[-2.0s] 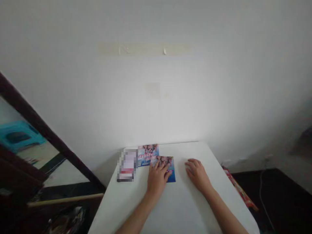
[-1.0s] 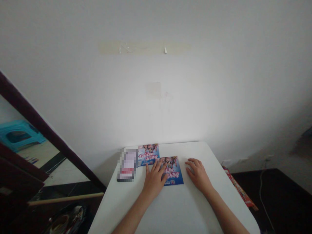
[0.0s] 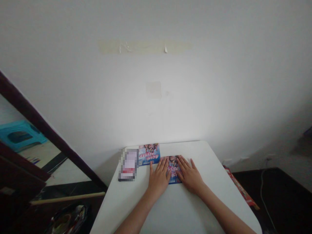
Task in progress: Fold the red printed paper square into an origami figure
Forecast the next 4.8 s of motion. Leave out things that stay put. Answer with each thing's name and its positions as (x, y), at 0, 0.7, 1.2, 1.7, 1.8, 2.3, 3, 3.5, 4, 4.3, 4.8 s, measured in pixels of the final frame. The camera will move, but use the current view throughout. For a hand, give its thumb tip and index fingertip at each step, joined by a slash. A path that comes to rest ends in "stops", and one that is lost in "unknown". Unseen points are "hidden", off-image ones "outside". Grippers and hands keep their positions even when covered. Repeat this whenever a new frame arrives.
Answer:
left hand: (170, 171)/(170, 159) (168, 172)/(169, 160) (165, 173)/(164, 159) (166, 173)/(164, 162) (166, 174)/(166, 165) (168, 182)/(168, 166) (168, 179)/(168, 166) (165, 177)/(165, 173) (163, 169)/(163, 163) (162, 167)/(162, 157) (164, 168)/(167, 165)
right hand: (178, 172)/(176, 160) (176, 172)/(173, 160) (178, 172)/(177, 160) (181, 172)/(176, 161) (182, 172)/(175, 163) (185, 172)/(178, 167) (183, 179)/(179, 170) (183, 175)/(180, 168) (186, 169)/(183, 168) (184, 167)/(184, 161) (184, 167)/(182, 166)

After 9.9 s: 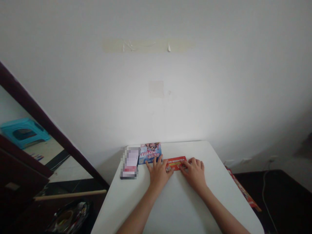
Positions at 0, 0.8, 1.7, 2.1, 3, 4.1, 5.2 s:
left hand: (172, 169)/(168, 162) (173, 169)/(168, 162) (173, 169)/(169, 162) (177, 169)/(170, 161) (167, 170)/(167, 162) (177, 175)/(171, 168) (178, 175)/(178, 162)
right hand: (181, 166)/(182, 162) (187, 165)/(185, 160) (188, 167)/(184, 162) (182, 167)/(184, 160) (183, 166)/(182, 161) (186, 166)/(183, 161) (186, 168)/(185, 168)

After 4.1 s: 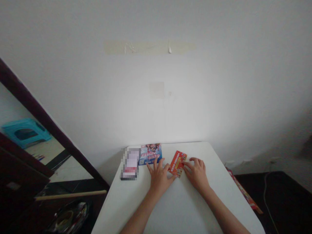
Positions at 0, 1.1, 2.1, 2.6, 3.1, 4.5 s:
left hand: (176, 176)/(171, 169) (178, 176)/(177, 163) stops
right hand: (186, 167)/(183, 162) (186, 169)/(184, 169) (184, 163)/(183, 162) (181, 156)/(181, 155) (181, 155)/(181, 154) (186, 174)/(183, 163)

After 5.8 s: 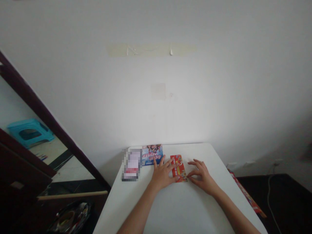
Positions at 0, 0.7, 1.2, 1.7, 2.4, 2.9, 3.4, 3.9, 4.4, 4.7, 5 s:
right hand: (189, 179)/(187, 177) (187, 170)/(185, 170) (184, 159)/(183, 159) (183, 155)/(182, 155) (183, 156)/(181, 155) (183, 158)/(180, 155) (184, 164)/(182, 161) (187, 171)/(184, 165) (188, 178)/(184, 167) stops

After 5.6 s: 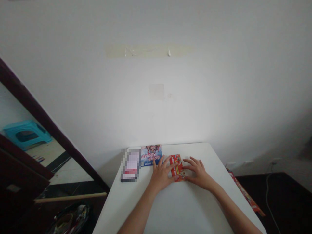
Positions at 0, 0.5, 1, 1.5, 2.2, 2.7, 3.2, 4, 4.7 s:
red and blue printed paper square: (177, 168) (177, 165) (177, 164) (177, 165) (177, 164) (177, 163) (177, 161) (180, 160) (180, 163)
left hand: (179, 178)/(178, 164) (176, 176)/(173, 165) (175, 176)/(173, 165) (175, 177)/(173, 164) (177, 177)/(173, 165) (177, 177)/(173, 164) (177, 176)/(172, 160) (177, 176)/(174, 161) (174, 177)/(178, 164)
right hand: (185, 179)/(182, 170) (185, 171)/(181, 167) (183, 176)/(181, 172) (182, 174)/(181, 173) (183, 172)/(182, 173) (182, 172)/(182, 172) (183, 171)/(180, 168) (190, 169)/(183, 158) (191, 171)/(184, 168)

